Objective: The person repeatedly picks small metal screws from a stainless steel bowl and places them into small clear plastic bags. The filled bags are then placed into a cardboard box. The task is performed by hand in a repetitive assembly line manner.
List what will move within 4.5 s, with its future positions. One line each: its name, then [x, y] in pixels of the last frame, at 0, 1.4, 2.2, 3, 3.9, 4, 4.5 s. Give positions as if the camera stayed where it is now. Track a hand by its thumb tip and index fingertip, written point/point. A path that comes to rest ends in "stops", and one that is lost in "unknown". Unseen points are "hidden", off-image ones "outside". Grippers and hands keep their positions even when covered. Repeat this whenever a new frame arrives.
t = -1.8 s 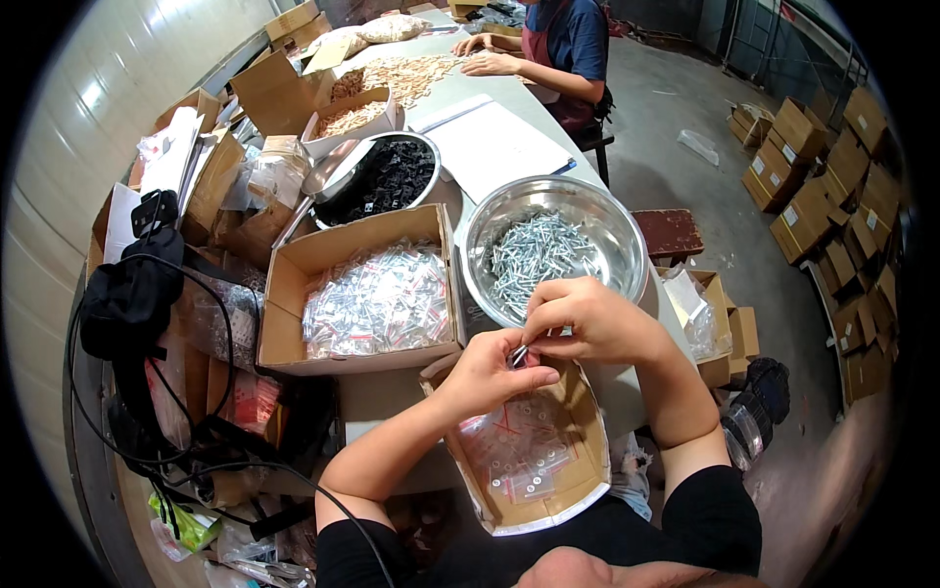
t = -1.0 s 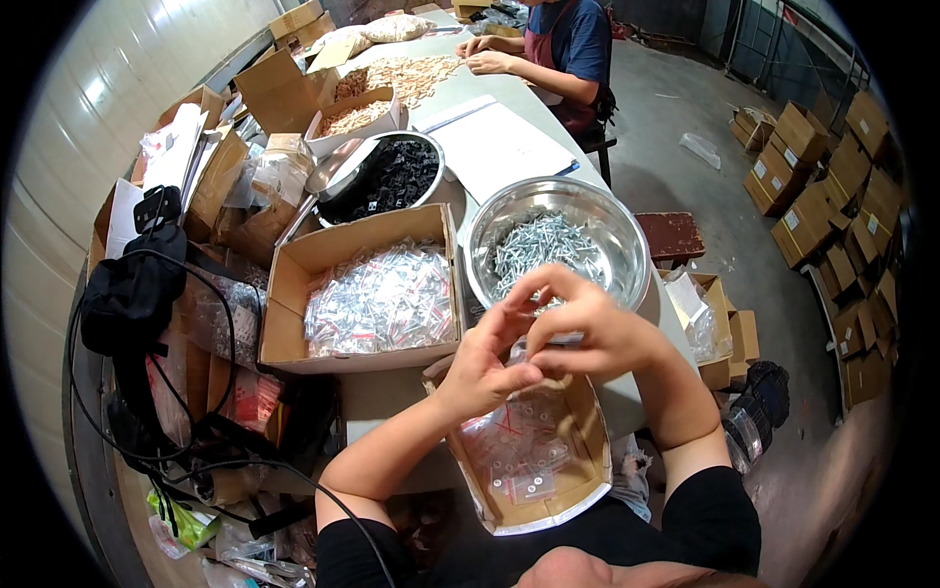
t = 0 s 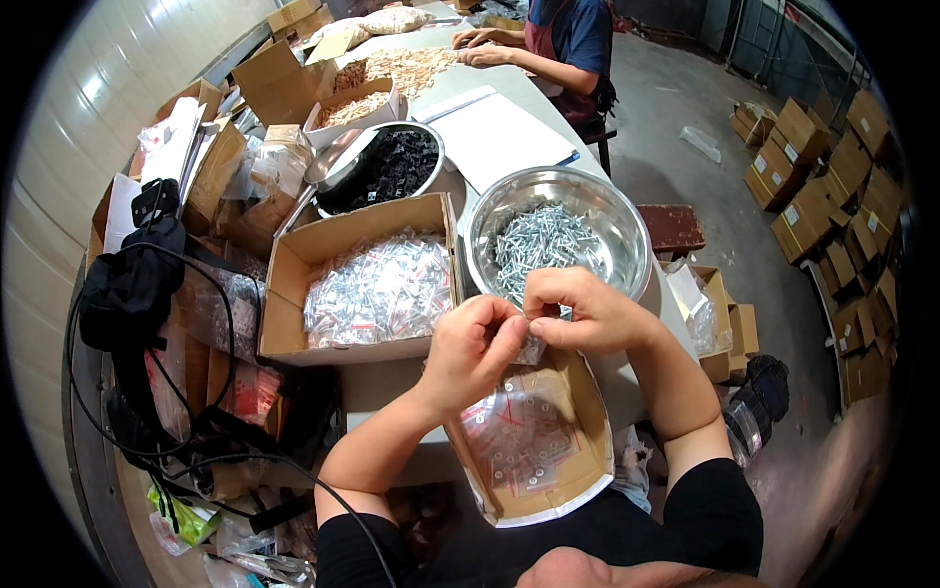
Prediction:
small clear zip bag: hidden [518, 387] [513, 373] [506, 378] [480, 365] [486, 366] [498, 376]
pinch of silver screws: hidden [542, 286] [520, 353] [491, 377] hidden hidden hidden
pinch of silver screws: hidden hidden hidden hidden hidden [566, 287] [488, 372]
left hand: [518, 317]/[513, 325] [517, 380]/[517, 371] [532, 393]/[518, 376] [537, 386]/[530, 360] [513, 373]/[497, 368] [524, 375]/[502, 368] [532, 398]/[534, 355]
right hand: [537, 329]/[538, 322] [555, 288]/[543, 290] [540, 349]/[530, 340] [513, 385]/[498, 371] [570, 305]/[567, 291] [566, 289]/[566, 279] [513, 379]/[499, 362]

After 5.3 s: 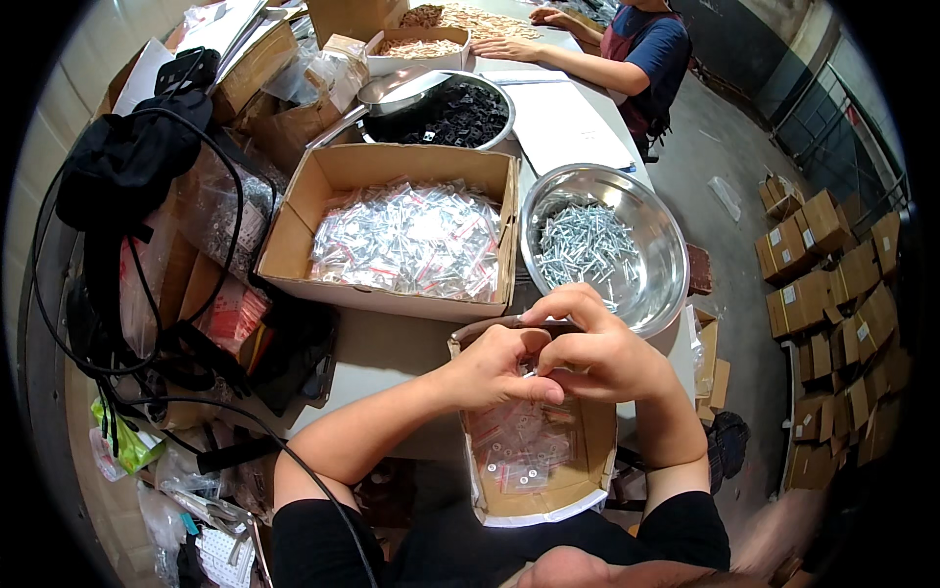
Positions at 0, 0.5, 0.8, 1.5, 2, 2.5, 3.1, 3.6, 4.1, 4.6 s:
small clear zip bag: hidden hidden hidden hidden hidden hidden [541, 383] [530, 377] [533, 367] [522, 365]
pinch of silver screws: hidden hidden hidden hidden hidden hidden [586, 285] [579, 310] [548, 338] [525, 359]
left hand: [560, 400]/[545, 374] [557, 403]/[551, 371] [557, 404]/[550, 372] [540, 342]/[534, 348] [511, 319]/[514, 307] [530, 404]/[542, 393] [550, 372]/[551, 367] [547, 366]/[548, 358] [546, 384]/[535, 371] [555, 382]/[554, 361]
right hand: [545, 384]/[546, 364] [545, 375]/[551, 355] [544, 379]/[544, 361] [547, 352]/[553, 348] [600, 281]/[596, 268] [587, 307]/[589, 291] [595, 291]/[581, 282] [592, 304]/[584, 285] [566, 337]/[558, 320] [549, 357]/[543, 348]

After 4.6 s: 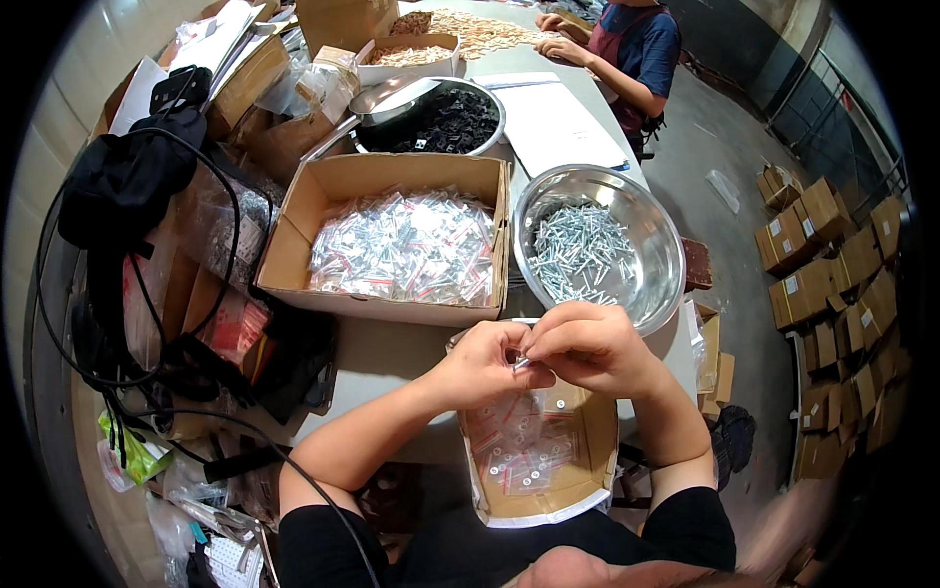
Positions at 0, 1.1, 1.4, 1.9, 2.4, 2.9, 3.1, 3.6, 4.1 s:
small clear zip bag: [519, 367] [523, 371] [531, 379] [537, 353] [531, 377] hidden hidden hidden hidden
pinch of silver screws: [520, 362] [523, 368] [529, 364] [538, 358] [531, 383] hidden hidden hidden hidden
left hand: [552, 383]/[551, 362] [552, 397]/[550, 364] [542, 370]/[558, 348] [531, 335]/[533, 332] [529, 347]/[525, 354] [465, 297]/[463, 284] [512, 400]/[527, 381] [532, 392]/[527, 383] [533, 375]/[527, 367]
right hand: [545, 359]/[537, 350] [548, 378]/[544, 356] [540, 380]/[540, 365] [548, 333]/[551, 325] [539, 357]/[543, 348] [584, 295]/[586, 280] [585, 313]/[581, 288] [579, 315]/[570, 303] [583, 321]/[574, 307]

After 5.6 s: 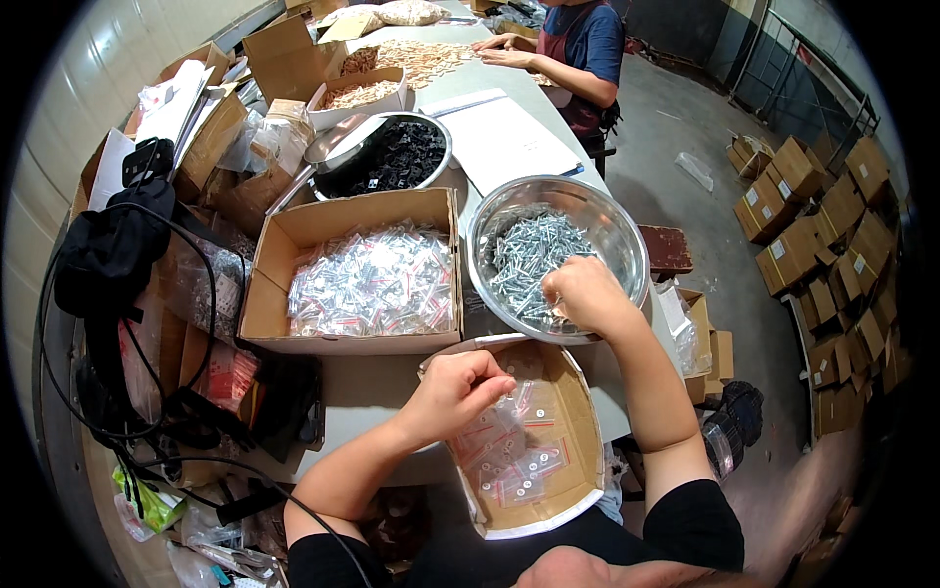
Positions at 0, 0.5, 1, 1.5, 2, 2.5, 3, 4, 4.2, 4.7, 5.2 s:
small clear zip bag: [514, 394] [513, 402] [501, 394] [487, 391] [490, 394] [499, 401] [509, 356] hidden hidden hidden hidden
pinch of silver screws: hidden hidden [556, 281] [484, 388] [485, 389] [500, 373] [513, 359] hidden hidden hidden hidden
left hand: [506, 387]/[502, 387] [509, 393]/[508, 385] [516, 400]/[497, 388] [522, 408]/[521, 385] [523, 416]/[524, 386] [481, 400]/[520, 376] [502, 361]/[508, 344] [476, 369]/[468, 352] [493, 410]/[496, 377] [519, 398]/[520, 381] [511, 366]/[522, 355]
right hand: [561, 301]/[557, 300] [561, 300]/[545, 280] [562, 298]/[548, 279] [505, 390]/[491, 380] [504, 392]/[491, 374] [497, 399]/[491, 385] [518, 337]/[521, 335] [550, 304]/[550, 282] [544, 324]/[538, 300] [542, 306]/[535, 299] [543, 287]/[531, 287]

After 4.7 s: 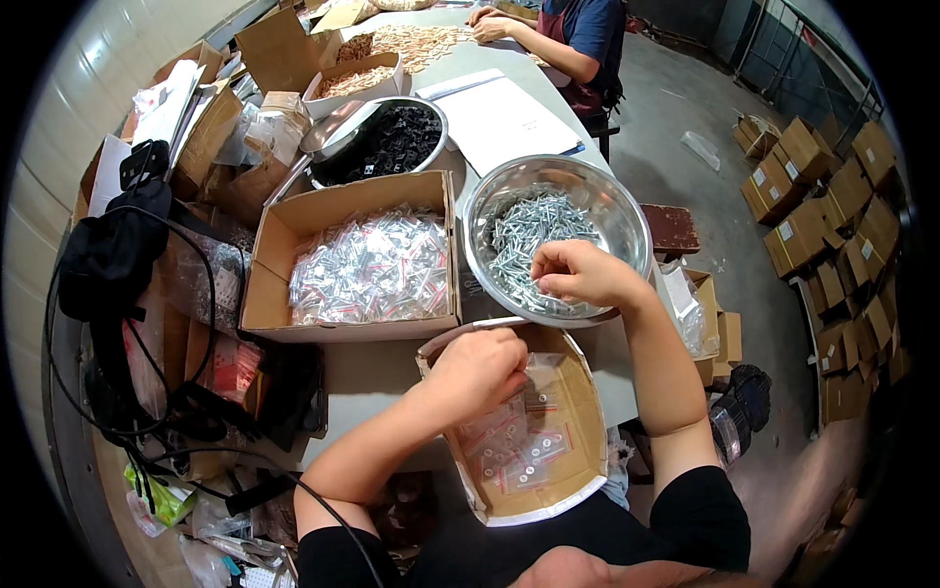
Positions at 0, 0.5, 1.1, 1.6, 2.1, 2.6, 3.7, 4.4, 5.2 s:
small clear zip bag: hidden [526, 351] [515, 355] [514, 369] [511, 366] [498, 360] [511, 357] hidden hidden
pinch of silver screws: hidden [541, 275] [538, 264] [546, 279] [523, 357] [495, 359] [513, 360] hidden hidden
left hand: [520, 382]/[522, 365] [511, 349]/[522, 339] [518, 345]/[512, 347] [528, 358]/[525, 354] [531, 376]/[524, 360] [528, 378]/[530, 355] [507, 333]/[503, 334] [532, 403]/[539, 377] [534, 415]/[540, 399]
right hand: [543, 288]/[536, 281] [542, 268]/[530, 269] [543, 264]/[536, 258] [549, 277]/[544, 270] [536, 352]/[525, 341] [519, 374]/[510, 360] [523, 338]/[528, 331] [578, 275]/[574, 253] [582, 271]/[573, 263]

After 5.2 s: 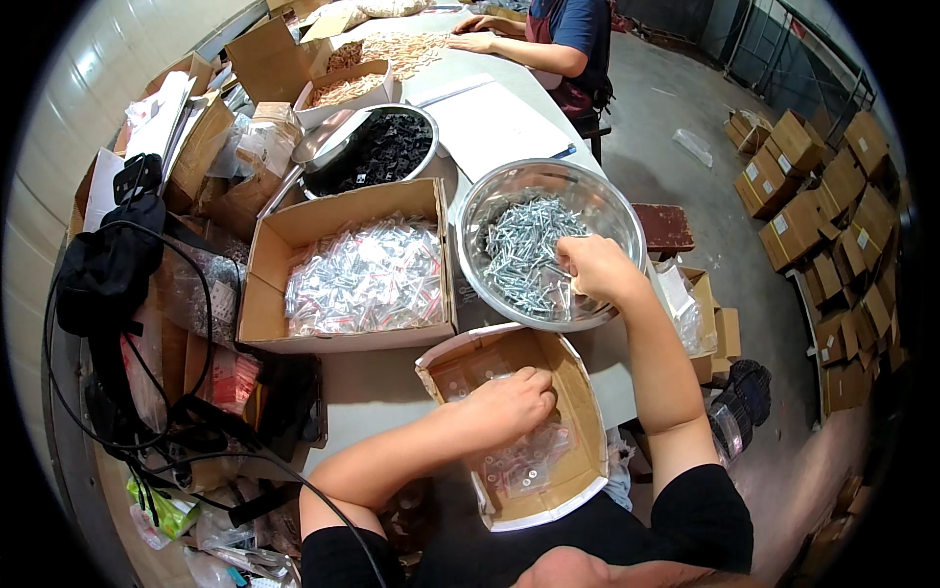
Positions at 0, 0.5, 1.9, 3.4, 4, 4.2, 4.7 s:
small clear zip bag: hidden [552, 399] [537, 366] [537, 371] [530, 366] [529, 360] [524, 358]
pinch of silver screws: hidden hidden hidden hidden hidden [567, 270] [541, 330]
left hand: [534, 418]/[539, 403] [551, 408]/[546, 392] [537, 355]/[541, 355] [560, 359]/[553, 358] [556, 364]/[540, 365] stops
right hand: [577, 274]/[568, 266] [577, 273]/[571, 263] [574, 274]/[568, 263] [569, 259]/[574, 242] [571, 256]/[571, 252] [572, 267]/[569, 261] [547, 332]/[537, 324]

